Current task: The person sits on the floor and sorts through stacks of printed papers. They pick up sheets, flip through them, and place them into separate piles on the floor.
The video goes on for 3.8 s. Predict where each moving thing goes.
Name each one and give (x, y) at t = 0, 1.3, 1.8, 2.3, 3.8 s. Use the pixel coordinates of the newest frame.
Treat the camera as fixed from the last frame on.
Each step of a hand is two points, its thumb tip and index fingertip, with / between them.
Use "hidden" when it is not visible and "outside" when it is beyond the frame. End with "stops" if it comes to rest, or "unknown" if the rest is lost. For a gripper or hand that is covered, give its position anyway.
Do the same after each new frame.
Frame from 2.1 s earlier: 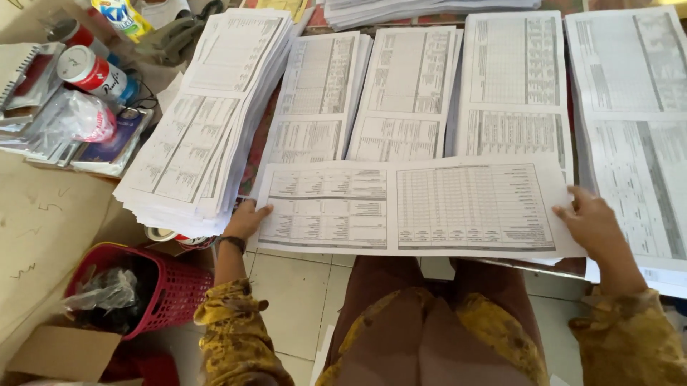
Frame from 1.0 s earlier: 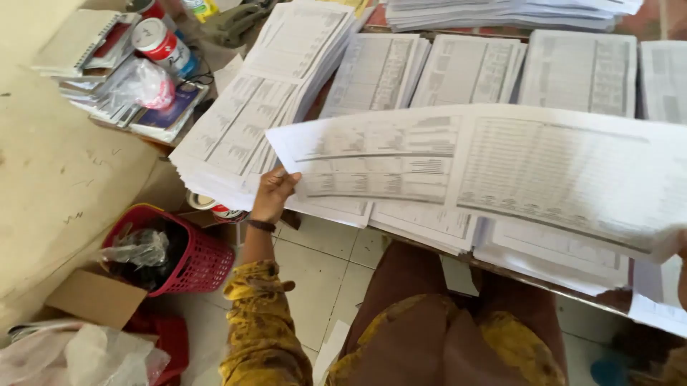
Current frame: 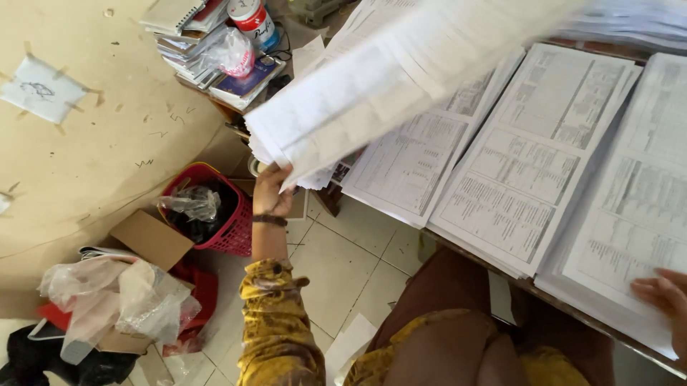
set of printed sheets: (413, 70) (358, 73) stops
left hand: (291, 166)/(294, 158) (563, 370)/outside unknown
right hand: (664, 318)/(640, 282) (678, 293)/(670, 289) (667, 305)/(667, 295) outside outside

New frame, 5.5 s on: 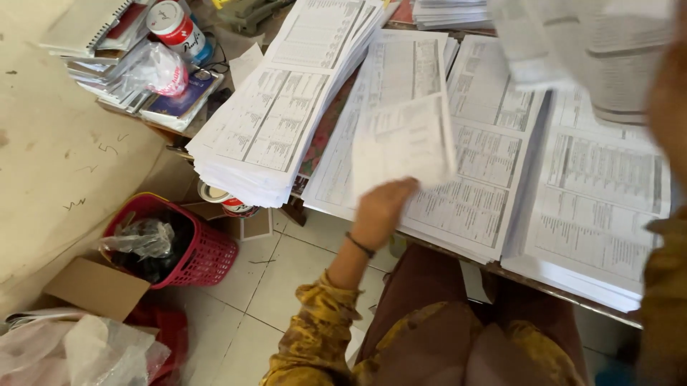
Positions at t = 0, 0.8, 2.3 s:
set of printed sheets: (585, 54) (425, 155) (512, 165)
left hand: (409, 198)/(415, 186) (368, 247)/(369, 253) (312, 154)/(314, 134)
right hand: (649, 51)/(631, 18) (405, 257)/(390, 239) outside

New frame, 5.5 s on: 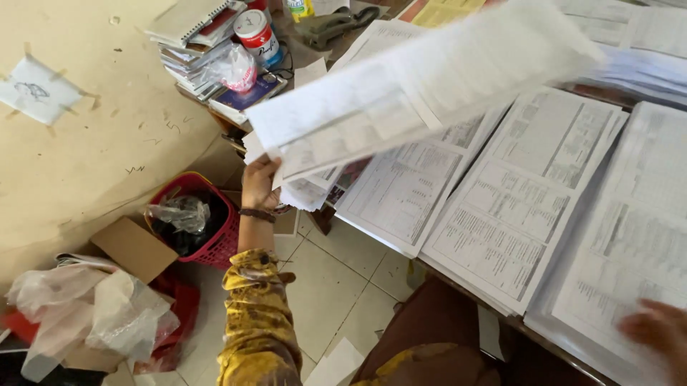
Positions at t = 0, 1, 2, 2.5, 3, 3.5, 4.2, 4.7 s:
set of printed sheets: (419, 94) (338, 92) (356, 91) stops
set of printed sheets: hidden hidden outside outside outside outside (557, 189) (525, 186)
left hand: (279, 159)/(283, 151) (268, 168)/(266, 166) outside outside (561, 322)/(576, 322) (492, 295)/(498, 240) (427, 265)/(420, 215) (435, 222)/(452, 214)
right hand: (647, 326)/(640, 304) (635, 316)/(631, 310) outside outside outside outside (588, 237)/(604, 226) unknown

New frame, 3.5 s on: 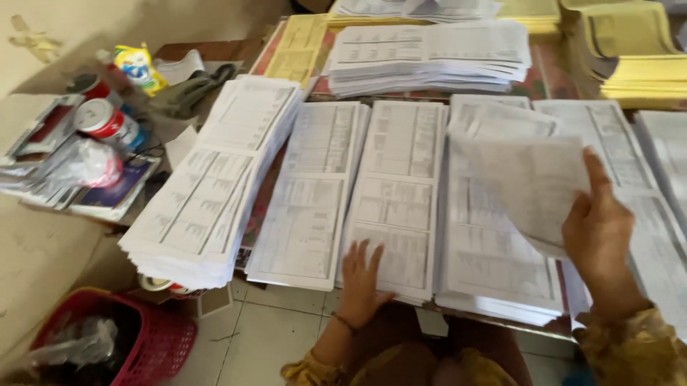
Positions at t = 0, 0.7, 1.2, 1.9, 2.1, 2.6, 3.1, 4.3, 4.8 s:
set of printed sheets: (521, 177) (408, 187) (384, 193) (350, 203) (343, 212) (340, 208) (348, 242) (414, 239) (401, 262)
left hand: (397, 293)/(381, 245) (338, 291)/(314, 249) (322, 254)/(333, 243) (288, 319)/(283, 313) (302, 314)/(308, 301) (310, 310)/(306, 295) (215, 329)/(225, 310) (260, 235)/(263, 227) (282, 247)/(280, 246)
right hand: (585, 196)/(590, 153) (441, 217)/(448, 204) unknown

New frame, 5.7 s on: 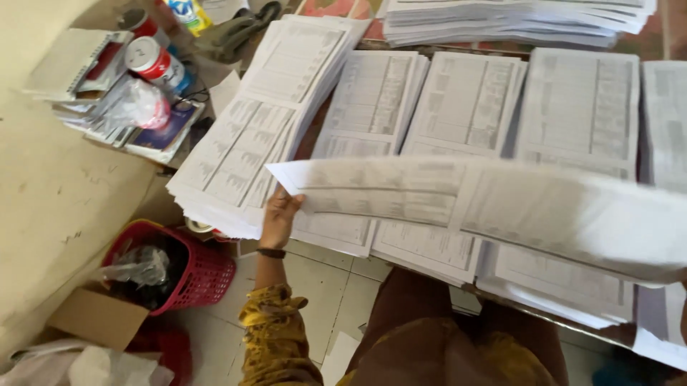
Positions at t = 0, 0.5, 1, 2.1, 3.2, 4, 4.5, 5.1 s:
set of printed sheets: (472, 204) (468, 241) (314, 99) (253, 111) (266, 106) stops
set of printed sheets: hidden hidden hidden hidden outside (676, 165) (613, 160) (446, 167)
left hand: (304, 196)/(306, 179) (308, 222)/(313, 212) (221, 218)/(216, 207) (243, 236)/(229, 233) (655, 339)/(676, 332) (497, 285)/(508, 273) (435, 272)/(426, 227) (378, 262)/(353, 212)

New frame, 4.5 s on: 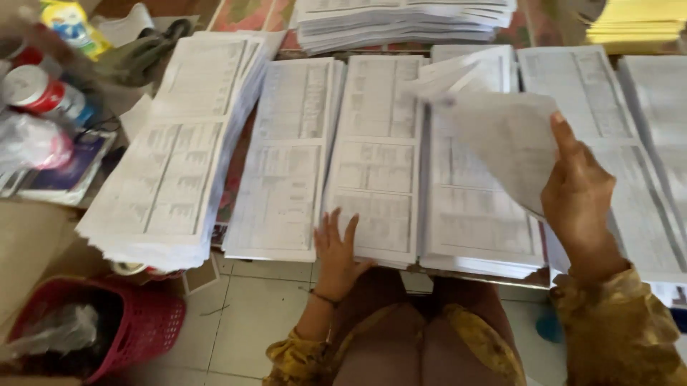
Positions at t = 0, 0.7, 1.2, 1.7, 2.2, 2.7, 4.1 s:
set of printed sheets: (494, 134) (366, 162) (386, 84) (287, 170) (280, 182) (306, 218) (386, 231)
left hand: (376, 262)/(359, 221) (322, 264)/(288, 219) (263, 222)/(266, 207) (276, 301)/(230, 297) (276, 280)/(266, 259) (176, 337)/(183, 328) (245, 225)/(245, 223)
right hand: (563, 162)/(548, 127) (385, 213)/(398, 196) (438, 83)/(419, 62) (293, 262)/(277, 258) (269, 279)/(257, 255) (498, 162)/(474, 173) (508, 227)/(519, 201)

